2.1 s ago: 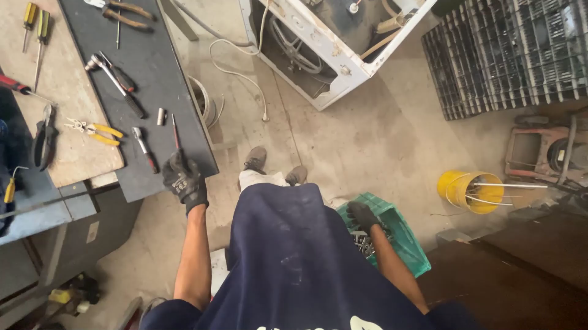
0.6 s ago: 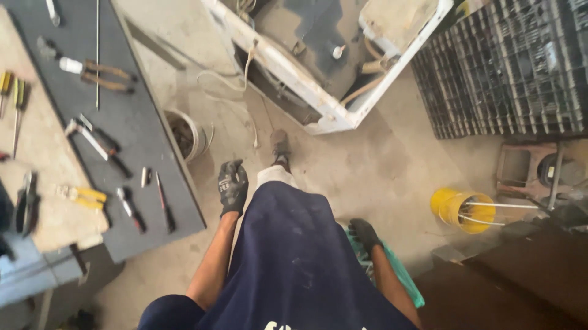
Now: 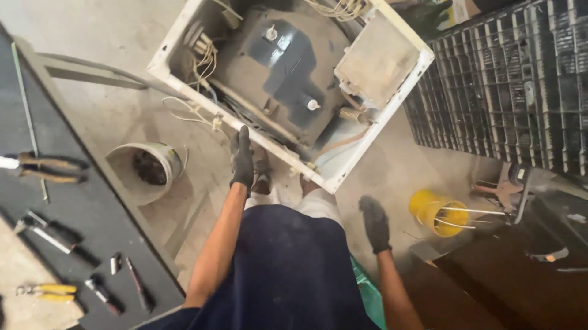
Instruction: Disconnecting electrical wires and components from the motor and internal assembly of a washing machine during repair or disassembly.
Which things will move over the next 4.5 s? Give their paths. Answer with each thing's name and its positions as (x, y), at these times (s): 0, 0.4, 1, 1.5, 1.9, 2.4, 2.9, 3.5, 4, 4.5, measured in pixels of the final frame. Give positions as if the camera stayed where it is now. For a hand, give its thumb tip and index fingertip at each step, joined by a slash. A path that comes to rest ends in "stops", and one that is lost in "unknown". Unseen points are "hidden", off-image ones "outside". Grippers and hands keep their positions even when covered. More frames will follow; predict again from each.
left hand: (245, 124)/(239, 130) (265, 108)/(223, 109) (271, 96)/(263, 98) (268, 100)/(261, 97) (290, 133)/(264, 103) (271, 104)/(265, 105) (270, 100)/(264, 103) (262, 68)/(265, 65) (288, 72)/(274, 50) (203, 42)/(211, 46)
right hand: (368, 201)/(363, 198) (390, 15)/(399, 3) outside outside outside outside outside outside (374, 1)/outside outside

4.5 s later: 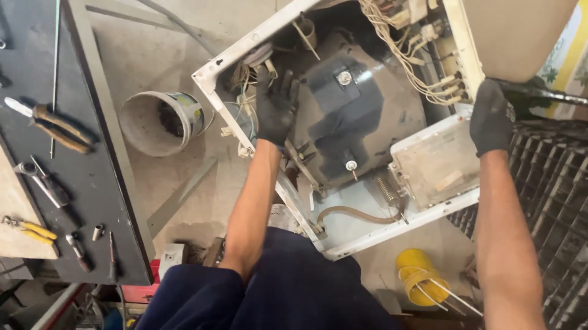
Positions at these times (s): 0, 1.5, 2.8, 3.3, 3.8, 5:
white power cord: (242, 150) (242, 150) (242, 150) (213, 137) (210, 136) (183, 113)
left hand: (264, 70)/(270, 77) (208, 141)/(192, 130) (221, 143)/(219, 119) (257, 174)/(250, 163) (250, 170)/(253, 157) (215, 144)/(227, 140)
right hand: (487, 89)/(492, 83) (496, 96)/(501, 74) (508, 107)/(521, 77) (505, 72)/(514, 86) (491, 74)/(503, 89) (488, 73)/(497, 82)

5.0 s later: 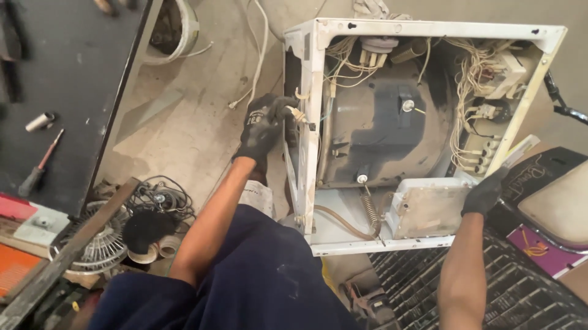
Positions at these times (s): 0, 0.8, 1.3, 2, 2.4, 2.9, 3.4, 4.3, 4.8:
white power cord: (264, 50) (271, 107) (288, 125) (293, 123) hidden hidden hidden (294, 125) (294, 125)
left hand: (281, 104)/(292, 105) (310, 149)/(309, 139) (302, 129)/(304, 122) (299, 127)/(305, 113) (359, 103)/(346, 95) (340, 102)/(351, 96) (343, 114)/(348, 98) (338, 84)/(330, 84) (341, 83)/(330, 82)
right hand: (506, 167)/(494, 173) (328, 91)/(325, 92) (345, 89)/(337, 94) (332, 96)/(333, 97) (343, 101)/(338, 97) (342, 102)/(337, 98) (332, 96)/(330, 94) (322, 99)/(324, 93) (302, 97)/(307, 86)

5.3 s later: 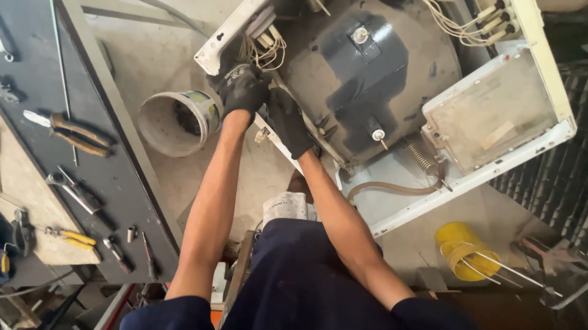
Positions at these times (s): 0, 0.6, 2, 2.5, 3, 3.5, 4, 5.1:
white power cord: (260, 136) (260, 136) (258, 132) (257, 132) (258, 129) (216, 112) (215, 104) (218, 102)
left hand: (267, 74)/(264, 74) (260, 65)/(257, 72) (236, 75)/(241, 76) (250, 78)/(250, 85) (250, 131)/(241, 116) (260, 142)/(253, 132) (264, 136)/(254, 131) (258, 138)/(253, 139)
right hand: (274, 109)/(272, 92) (271, 110)/(268, 104) (263, 90)/(262, 97) (278, 90)/(274, 92) (274, 103)/(281, 103) (262, 112)/(267, 104) (255, 110)/(259, 101) (265, 121)/(268, 117)

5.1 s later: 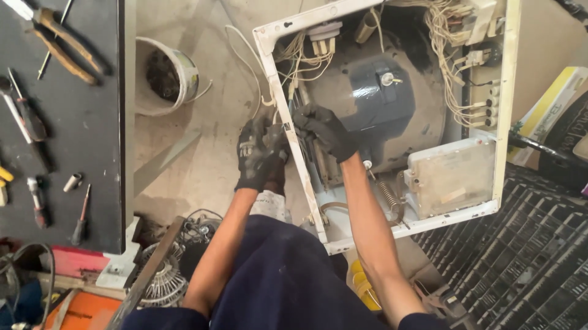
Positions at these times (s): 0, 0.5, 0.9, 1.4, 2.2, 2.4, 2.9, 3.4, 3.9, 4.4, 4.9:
white power cord: (257, 84) (256, 83) (243, 79) (242, 80) (253, 78) (252, 70) (256, 45) (282, 134) (289, 130) (283, 129) (283, 128)
left hand: (279, 133)/(271, 132) (276, 133)/(272, 132) (276, 139)/(274, 134) (279, 126)/(278, 119) (268, 127)/(270, 129) (273, 120)/(268, 120) (297, 122)/(304, 107) (301, 73)/(294, 77) (328, 81)/(317, 88) (300, 88)/(297, 89) (304, 87)/(296, 93)
right hand: (296, 120)/(298, 118) (296, 114)/(296, 117) (298, 113)/(296, 117) (296, 119)/(296, 122) (289, 117)/(291, 112) (298, 113)/(300, 107) (313, 115)/(303, 116) (312, 116)/(314, 121) (311, 101)/(312, 102) (304, 102)/(309, 106) (302, 103)/(306, 104)

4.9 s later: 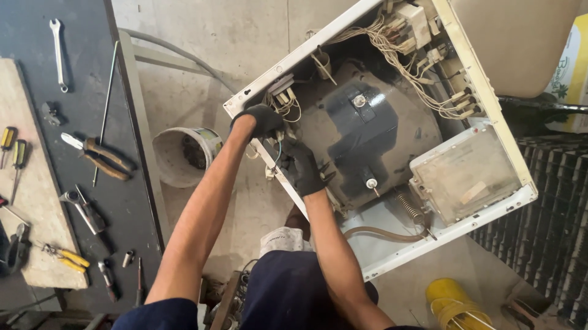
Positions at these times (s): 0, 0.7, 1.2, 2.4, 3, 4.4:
white power cord: (270, 172) (271, 172) (271, 172) (270, 169) (220, 180) (300, 182)
left hand: (280, 132)/(275, 139) (275, 136)/(276, 136) (282, 129)/(276, 134) (259, 168)/(258, 156) (265, 190)/(267, 180) (303, 158)/(301, 169)
right hand: (280, 146)/(284, 146) (282, 145)/(285, 144) (281, 144)/(281, 143) (282, 145)/(281, 141) (287, 141)/(289, 143) (296, 134)/(293, 136)

